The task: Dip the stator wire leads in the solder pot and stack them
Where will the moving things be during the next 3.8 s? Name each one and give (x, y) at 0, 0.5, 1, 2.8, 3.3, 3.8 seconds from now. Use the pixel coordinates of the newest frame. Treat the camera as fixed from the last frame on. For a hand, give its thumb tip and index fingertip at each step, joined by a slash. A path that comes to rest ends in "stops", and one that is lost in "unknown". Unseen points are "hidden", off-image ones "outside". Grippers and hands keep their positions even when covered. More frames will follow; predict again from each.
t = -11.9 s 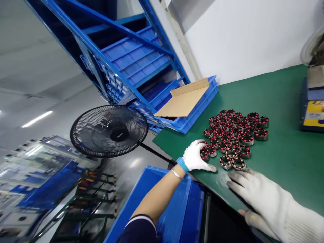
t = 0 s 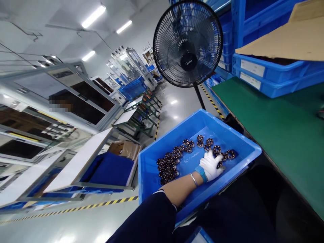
handful of copper-wound stators: (217, 161) (206, 151) (318, 161) hidden hidden hidden
handful of copper-wound stators: hidden hidden hidden (212, 146) (214, 145) (209, 128)
left hand: (224, 170)/(222, 157) (213, 155)/(211, 147) outside/(320, 159) (221, 156)/(215, 140) (222, 157)/(218, 144) (216, 129)/(213, 124)

